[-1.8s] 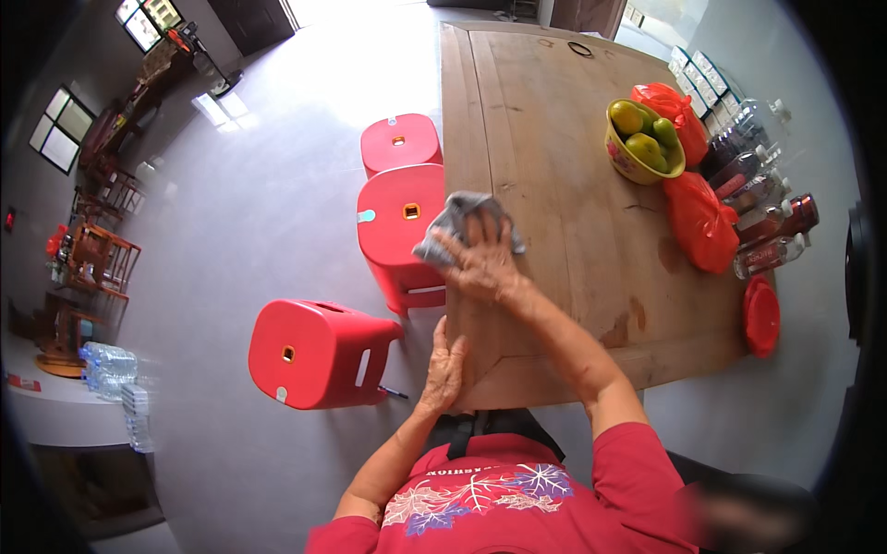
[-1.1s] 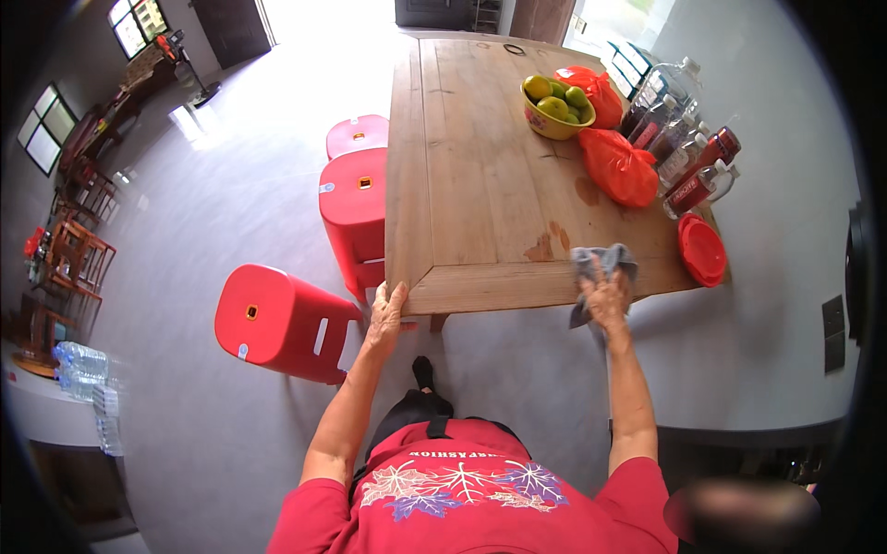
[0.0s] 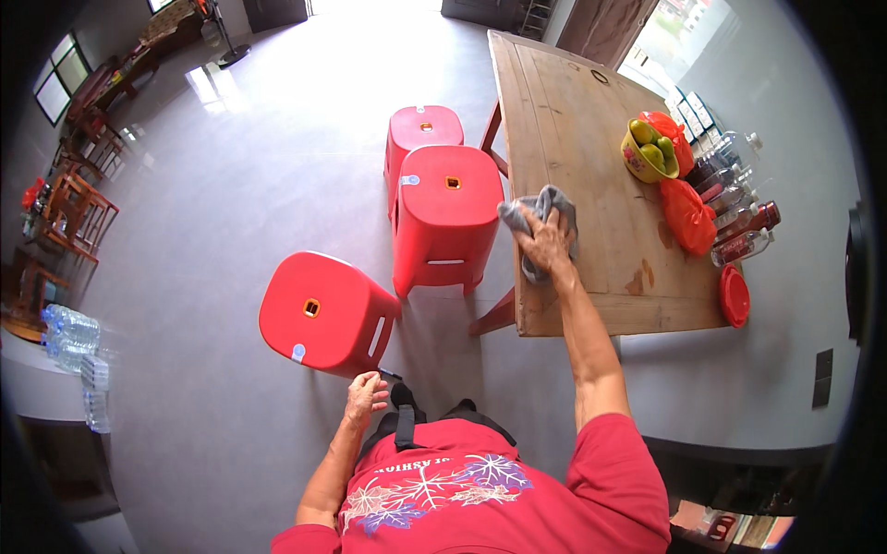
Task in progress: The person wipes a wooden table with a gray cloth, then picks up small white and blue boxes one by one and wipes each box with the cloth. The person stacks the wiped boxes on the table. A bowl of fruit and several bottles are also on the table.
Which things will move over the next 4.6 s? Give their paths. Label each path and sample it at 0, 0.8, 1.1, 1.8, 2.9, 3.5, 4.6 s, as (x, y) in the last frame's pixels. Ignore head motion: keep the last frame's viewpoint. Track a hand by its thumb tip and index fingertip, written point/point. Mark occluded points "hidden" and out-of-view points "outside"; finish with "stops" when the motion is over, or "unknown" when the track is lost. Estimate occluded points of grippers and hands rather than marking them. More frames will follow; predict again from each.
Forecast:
gray cloth: (541, 226) (534, 215) (536, 192) (509, 307) (206, 178) (300, 79) (494, 36)
left hand: (378, 376)/(379, 375) (374, 372)/(376, 373) (372, 384)/(374, 384) (249, 391)/(256, 392) (198, 170)/(204, 171) (292, 81)/(299, 79) (424, 29)/(424, 32)
right hand: (515, 233)/(520, 209) (507, 217)/(512, 193) (517, 186)/(534, 162) (514, 302)/(522, 285) (214, 183)/(222, 171) (289, 95)/(297, 100) (498, 31)/(507, 34)

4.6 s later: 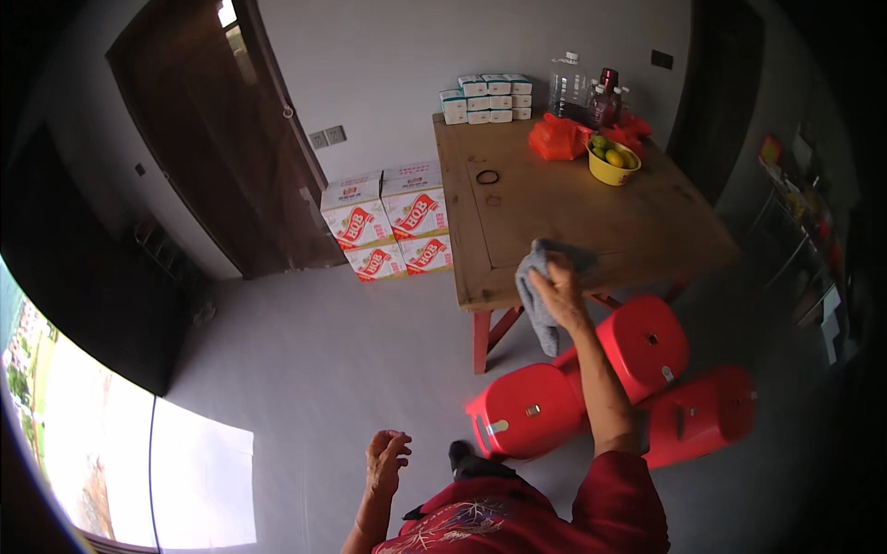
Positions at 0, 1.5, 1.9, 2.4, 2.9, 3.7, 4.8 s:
gray cloth: (546, 285) (587, 266) (491, 221) (582, 232) (505, 198) (510, 157) (502, 153)
black elastic ring: (488, 177) (488, 177) (490, 180) (472, 167) (459, 159) stops
left hand: (402, 439)/(402, 439) (457, 207)/(458, 196) (478, 195)/(479, 189) (464, 169)/(465, 171) (459, 158)/(461, 158) (458, 166)/(459, 161) (454, 163)/(458, 165)
right hand: (528, 278)/(530, 265) (564, 252)/(581, 243) (468, 228)/(475, 220) (559, 214)/(576, 212) (485, 198)/(498, 189) (495, 154)/(506, 147) (477, 154)/(487, 147)

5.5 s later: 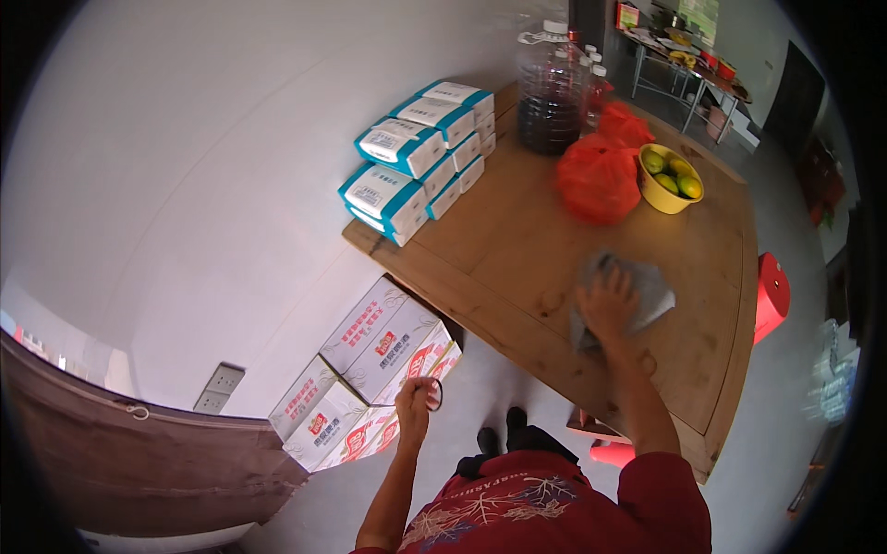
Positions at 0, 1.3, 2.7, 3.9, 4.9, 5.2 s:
gray cloth: (624, 295) (677, 419) (601, 256) (590, 292) stops
black elastic ring: (432, 395) (579, 362) (676, 274) stops
white and blue tissue box: (381, 195) (381, 195) (381, 195) (389, 202) (392, 205) (412, 212)
white and blue tissue box: (394, 224) (394, 224) (394, 224) (394, 224) (412, 229) (424, 236)
left hand: (426, 386)/(434, 382) (569, 351)/(575, 347) (591, 193)/(585, 182) (363, 193)/(367, 201) (366, 192)/(352, 209) (382, 200)/(373, 212)
right hand: (580, 289)/(597, 271) (639, 448)/(655, 422) (582, 252)/(588, 231) (570, 293)/(580, 263) stops

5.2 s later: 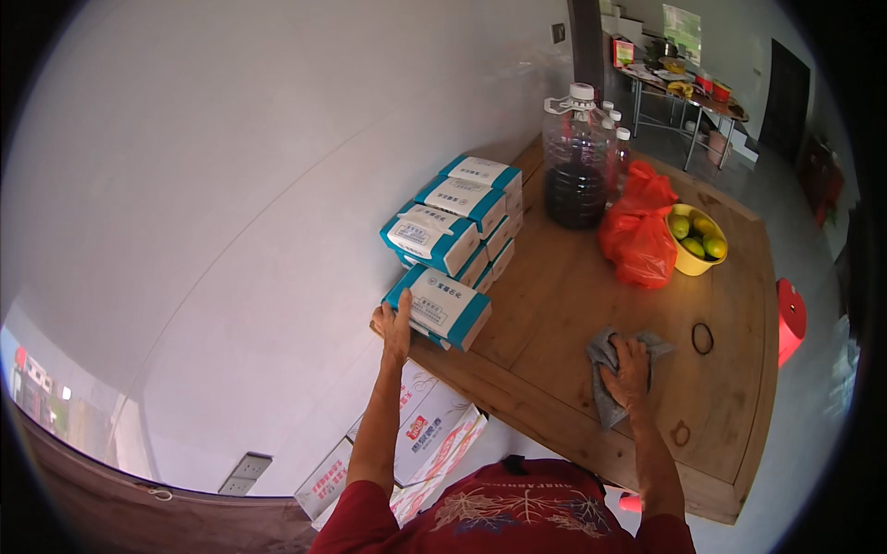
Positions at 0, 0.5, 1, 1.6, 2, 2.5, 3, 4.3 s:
gray cloth: (624, 370) (559, 366) (637, 412) (713, 441) (673, 449) (539, 315) (518, 284) (740, 363)
white and blue tissue box: (439, 303) (474, 323) (624, 343) (729, 353) (734, 348) (734, 348) (734, 348) (716, 345)
white and blue tissue box: (455, 330) (471, 352) (617, 375) (711, 370) (711, 354) stops
left hand: (407, 293)/(395, 299) (428, 325)/(412, 312) (585, 353)/(568, 334) (710, 353)/(681, 333) (597, 358)/(590, 349) (398, 284)/(400, 279) (395, 258)/(412, 252) (702, 365)/(692, 365)
right hand: (606, 370)/(614, 342) (562, 347)/(566, 329) (658, 381)/(655, 372) (717, 424)/(735, 416) (650, 465)/(662, 445) (537, 300)/(539, 273) (509, 267)/(507, 245) (745, 351)/(750, 328)

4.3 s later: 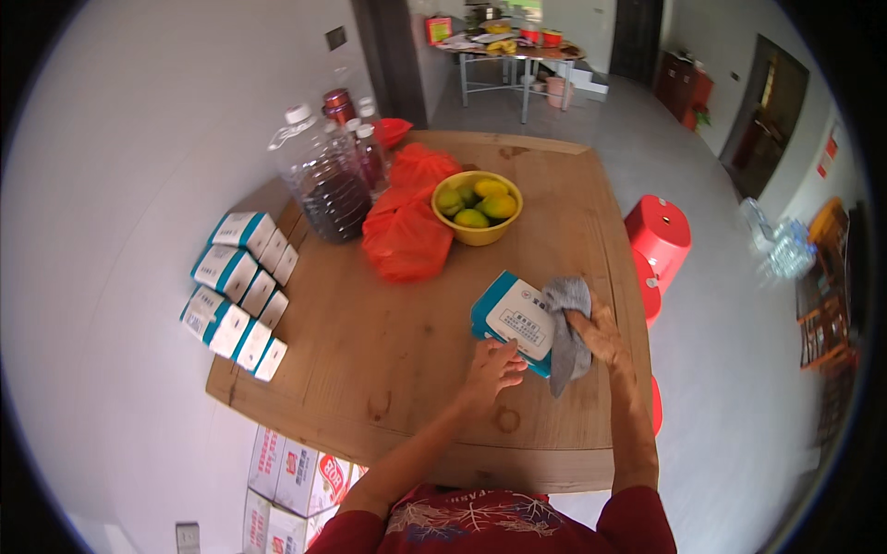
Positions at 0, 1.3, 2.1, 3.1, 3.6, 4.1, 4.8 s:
gray cloth: (568, 325) (430, 432) (440, 415) (415, 406) (476, 420) (431, 394) (425, 407)
white and blue tissue box: (521, 319) (455, 382) (455, 370) (376, 373) (386, 401) (385, 420) (392, 405)
left hand: (509, 345)/(506, 343) (422, 372)/(455, 375) (431, 367)/(445, 356) (348, 363)/(390, 360) (394, 418)/(382, 375) (398, 433)/(380, 402) (396, 425)/(383, 366)
right hand: (570, 311)/(570, 283) (444, 453)/(423, 427) (446, 434)/(444, 406) (406, 413)/(413, 387) (476, 430)/(485, 411) (430, 393)/(435, 373) (441, 425)/(435, 391)

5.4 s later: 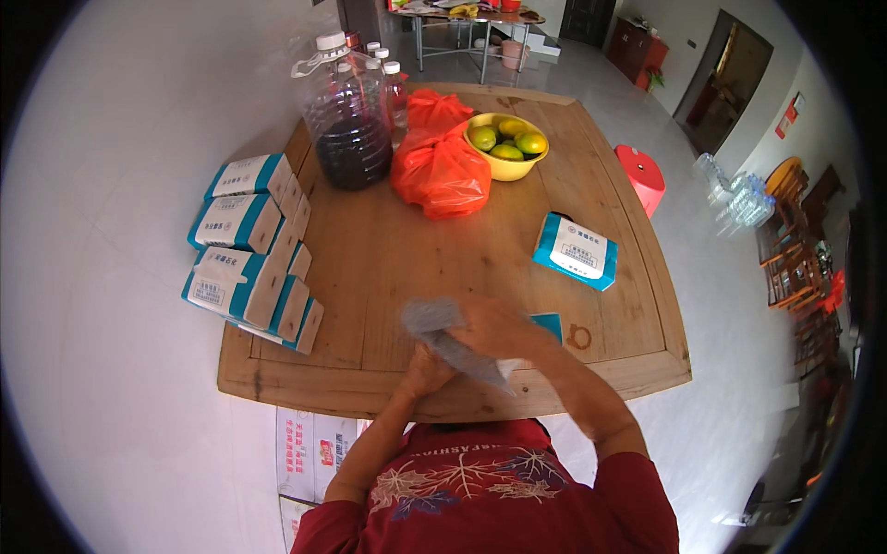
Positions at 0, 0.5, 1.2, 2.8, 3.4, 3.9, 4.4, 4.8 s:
gray cloth: (450, 337) (525, 349) (527, 353) (485, 290) (461, 296) (524, 305) (461, 272) (448, 335)
white and blue tissue box: (523, 341) (493, 361) (493, 360) (461, 325) (455, 333) (467, 319) (469, 324) (476, 318)
left hand: (464, 362)/(461, 334) (470, 361)/(476, 343) (468, 358)/(473, 334) (465, 314)/(452, 300) (440, 307)/(433, 287) (446, 298)/(437, 284) (462, 318)/(439, 287) (478, 354)/(448, 298)
right hand: (448, 332)/(444, 306) (524, 349)/(523, 312) (538, 370)/(531, 336) (473, 321)/(491, 270) (454, 322)/(467, 276) (510, 312)/(524, 279) (469, 284)/(467, 258) (454, 347)/(444, 330)

